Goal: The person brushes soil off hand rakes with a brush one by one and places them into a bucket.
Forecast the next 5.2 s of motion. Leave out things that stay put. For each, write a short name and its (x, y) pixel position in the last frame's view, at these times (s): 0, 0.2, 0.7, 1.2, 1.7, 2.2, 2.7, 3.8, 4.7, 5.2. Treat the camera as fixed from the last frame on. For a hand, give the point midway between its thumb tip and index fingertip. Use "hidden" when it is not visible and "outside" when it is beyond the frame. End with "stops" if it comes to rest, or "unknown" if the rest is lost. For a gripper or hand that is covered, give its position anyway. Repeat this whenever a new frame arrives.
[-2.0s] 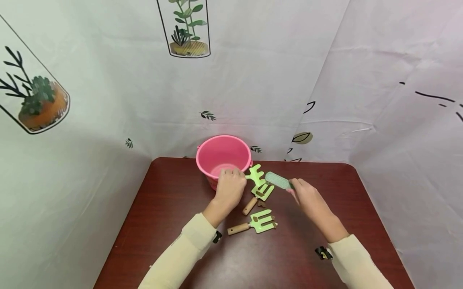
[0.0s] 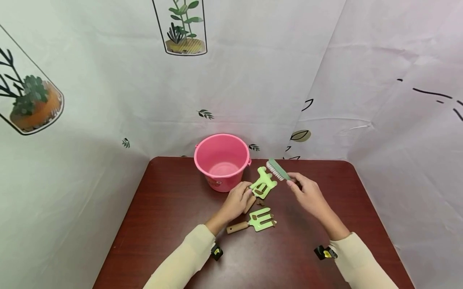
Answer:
green scrubbing brush: (284, 174) (280, 176) (276, 179) (282, 180) (282, 176) (278, 179) (282, 179) (297, 183) stops
green hand rake with wooden handle: (253, 185) (253, 187) (252, 186) (251, 184) (250, 183) (250, 183) (251, 184) (236, 164) (218, 157) (216, 158)
left hand: (250, 189) (249, 191) (249, 191) (248, 190) (248, 189) (248, 188) (247, 188) (234, 173) (213, 160) (209, 161)
right hand: (286, 180) (282, 182) (278, 184) (284, 186) (284, 182) (280, 184) (284, 185) (300, 188) stops

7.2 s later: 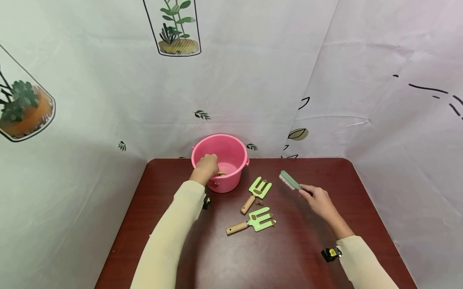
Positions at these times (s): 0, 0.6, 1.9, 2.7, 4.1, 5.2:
left hand: (212, 169) (224, 155) (240, 198) (246, 227) (240, 228) (243, 217)

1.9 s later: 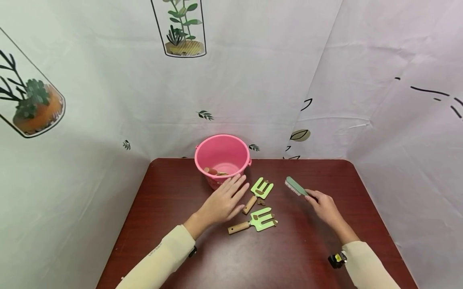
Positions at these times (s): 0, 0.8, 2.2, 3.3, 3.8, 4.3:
green garden fork with wooden handle: (252, 222) (252, 222) (251, 222) (251, 215) (251, 200) (250, 188)
left hand: (243, 198) (248, 226) (242, 227) (246, 216) (242, 204) (241, 190)

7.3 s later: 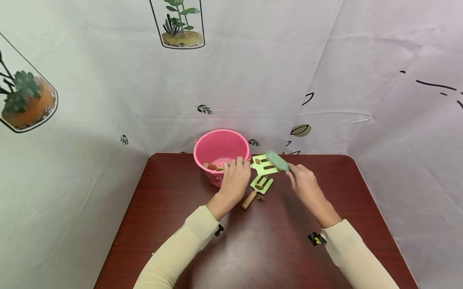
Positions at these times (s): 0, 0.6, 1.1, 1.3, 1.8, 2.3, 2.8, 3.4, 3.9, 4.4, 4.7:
green scrubbing brush: (283, 165) (294, 164) (284, 163) (275, 166) (270, 170) (277, 167) (280, 165) (286, 165) (295, 164) (280, 166) (270, 168)
right hand: (286, 169) (297, 169) (286, 167) (278, 171) (274, 174) (279, 173) (284, 171) (290, 171) (299, 170) (284, 171) (273, 173)

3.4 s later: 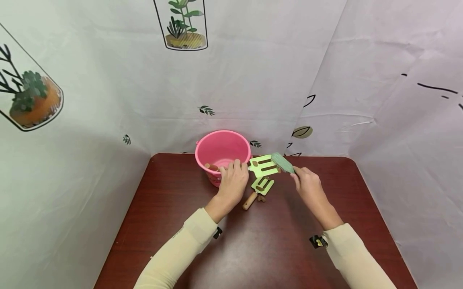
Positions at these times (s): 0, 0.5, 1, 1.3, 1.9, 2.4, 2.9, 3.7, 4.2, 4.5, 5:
green scrubbing brush: (287, 166) (296, 165) (281, 167) (272, 169) (270, 169) (272, 168) (279, 166) (294, 165) (280, 167) (270, 169) (269, 169)
right hand: (291, 172) (300, 171) (285, 173) (275, 174) (273, 174) (275, 173) (283, 172) (298, 172) (284, 173) (274, 175) (273, 175)

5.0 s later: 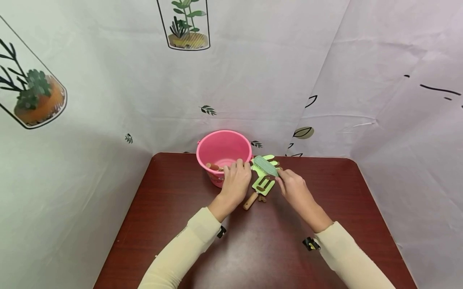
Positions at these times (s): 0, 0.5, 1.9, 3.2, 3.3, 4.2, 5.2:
green scrubbing brush: (271, 169) (273, 168) (291, 166) (272, 169) (273, 168) (288, 167) (270, 171)
right hand: (274, 175) (277, 174) (295, 172) (275, 174) (277, 174) (292, 173) (273, 176)

